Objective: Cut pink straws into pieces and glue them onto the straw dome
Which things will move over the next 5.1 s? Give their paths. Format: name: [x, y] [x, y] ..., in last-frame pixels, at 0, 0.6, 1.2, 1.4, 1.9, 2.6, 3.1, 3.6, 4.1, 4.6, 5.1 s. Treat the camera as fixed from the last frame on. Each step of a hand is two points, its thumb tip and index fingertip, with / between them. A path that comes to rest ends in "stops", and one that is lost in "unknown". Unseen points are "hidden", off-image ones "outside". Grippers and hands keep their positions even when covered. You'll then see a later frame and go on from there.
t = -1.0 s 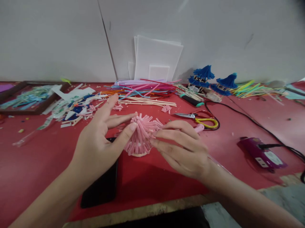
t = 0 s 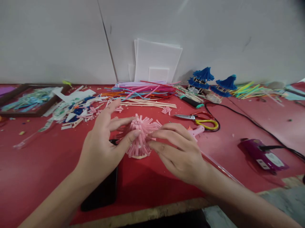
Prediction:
pink hot glue gun: [195, 132] [195, 132] [195, 132] [195, 132] [195, 132] [188, 134] [202, 127] [191, 140] [185, 147] [185, 146] [186, 144]
left hand: [137, 129]/[131, 119] [137, 134]/[128, 109] [137, 135]/[127, 108] [133, 133]/[130, 110] [126, 127]/[125, 104] [133, 136]/[126, 113] [140, 137]/[136, 112] [139, 151]/[134, 118] [133, 144]/[131, 120] [134, 146]/[132, 121] [134, 142]/[133, 121]
right hand: [158, 144]/[148, 145] [150, 153]/[146, 136] [181, 126]/[173, 118] [200, 130]/[189, 119] [194, 131]/[198, 131] [200, 133]/[189, 122] [195, 132]/[190, 123] [186, 142]/[181, 136] [181, 146]/[179, 142] [181, 146]/[180, 142] [180, 144]/[177, 137]

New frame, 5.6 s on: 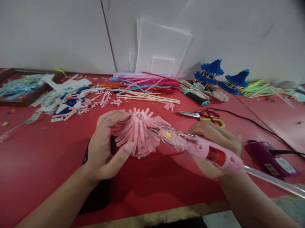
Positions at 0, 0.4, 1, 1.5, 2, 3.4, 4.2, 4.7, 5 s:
pink hot glue gun: [198, 147] [201, 147] [205, 148] [200, 157] [203, 160] [208, 132] stops
bunch of cut pink straws: [163, 123] [163, 123] [163, 123] [163, 123] [163, 123] hidden [170, 134] [171, 139] [171, 139]
short pink straw piece: hidden hidden hidden hidden hidden hidden hidden [168, 114] [158, 81]
left hand: [130, 142]/[129, 116] [130, 140]/[130, 115] [131, 141]/[129, 115] [132, 146]/[130, 115] [146, 160]/[135, 117] [138, 144]/[125, 111] [125, 158]/[103, 120] [118, 79]/[120, 62] [159, 73]/[155, 62]
right hand: [191, 148]/[191, 143] [197, 148]/[196, 146] [203, 150]/[203, 147] [199, 149]/[191, 146] [203, 150]/[196, 149] [152, 131]/[150, 117] [165, 135]/[168, 135] [169, 120]/[169, 122] [162, 86]/[162, 87]

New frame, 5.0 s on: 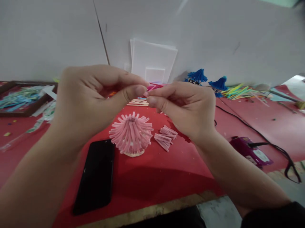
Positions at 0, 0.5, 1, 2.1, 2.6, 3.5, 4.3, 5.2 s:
short pink straw piece: [147, 94] [141, 84] [143, 93] [148, 115] [145, 130] [142, 130] [143, 130] hidden
left hand: [147, 89]/[144, 82] [129, 78]/[130, 61] [141, 95]/[141, 92] [136, 103]/[135, 84] [135, 128]/[136, 110] [134, 121]/[135, 111] [138, 126]/[134, 111] [146, 136]/[138, 112]
right hand: [150, 97]/[150, 98] [138, 98]/[136, 84] [144, 94]/[142, 90] [158, 128]/[160, 133] [156, 142]/[155, 145] [152, 145]/[150, 147] [152, 143]/[148, 146] [161, 138]/[162, 138]

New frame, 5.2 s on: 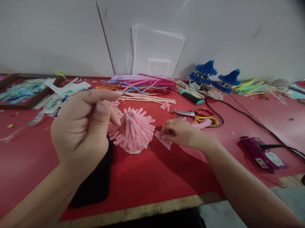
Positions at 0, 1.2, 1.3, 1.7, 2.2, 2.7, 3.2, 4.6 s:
short pink straw piece: [160, 134] [161, 127] [159, 130] [149, 137] [148, 125] [145, 129] [144, 130] hidden
left hand: [144, 134]/[136, 106] [137, 122]/[139, 128] [137, 123]/[138, 131] [139, 125]/[141, 132] [126, 110]/[133, 101] [139, 126]/[134, 106] [140, 124]/[137, 108] [119, 105]/[130, 101]
right hand: [162, 135]/[163, 136] [143, 134]/[142, 127] [140, 139]/[143, 133] [154, 145]/[156, 153] [159, 137]/[160, 142] [153, 142]/[151, 146] [152, 145]/[148, 148] [206, 125]/[198, 114]

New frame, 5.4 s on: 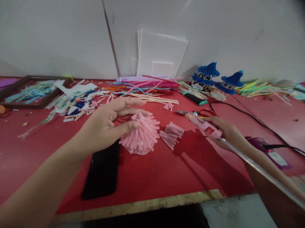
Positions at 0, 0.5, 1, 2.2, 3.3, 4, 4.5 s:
pink hot glue gun: [203, 125] [211, 125] [187, 127] [186, 122] [180, 131] [180, 134] [177, 132]
left hand: [140, 121]/[145, 105] [139, 119]/[147, 108] [110, 102]/[117, 102] [133, 140]/[130, 113] [131, 134]/[133, 110] [129, 136]/[134, 110] [129, 136]/[135, 112]
right hand: [205, 129]/[200, 122] [193, 127]/[189, 120] [186, 140]/[181, 134] [187, 137]/[184, 132] [191, 140]/[184, 139] [185, 139]/[184, 140] [187, 136]/[179, 135]

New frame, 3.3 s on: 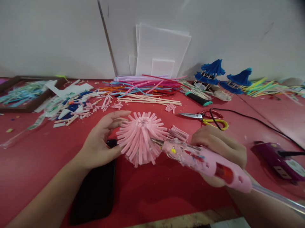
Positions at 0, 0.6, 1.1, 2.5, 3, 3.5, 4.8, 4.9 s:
pink hot glue gun: [203, 161] [198, 159] [198, 160] [204, 132] [208, 131] stops
short pink straw piece: hidden hidden hidden hidden hidden [166, 146] [189, 109] [185, 112]
left hand: [129, 142]/[131, 115] [127, 145]/[133, 115] [127, 144]/[134, 117] [124, 137]/[131, 112] [123, 151]/[125, 109] [112, 92]/[118, 49] [158, 92]/[158, 102] [160, 97]/[158, 106]
right hand: [203, 154]/[194, 150] [194, 151]/[193, 152] [197, 148]/[188, 146] [216, 131]/[199, 125] [181, 136]/[189, 143] [168, 144]/[168, 146] [169, 108]/[172, 111] [167, 113]/[176, 122]

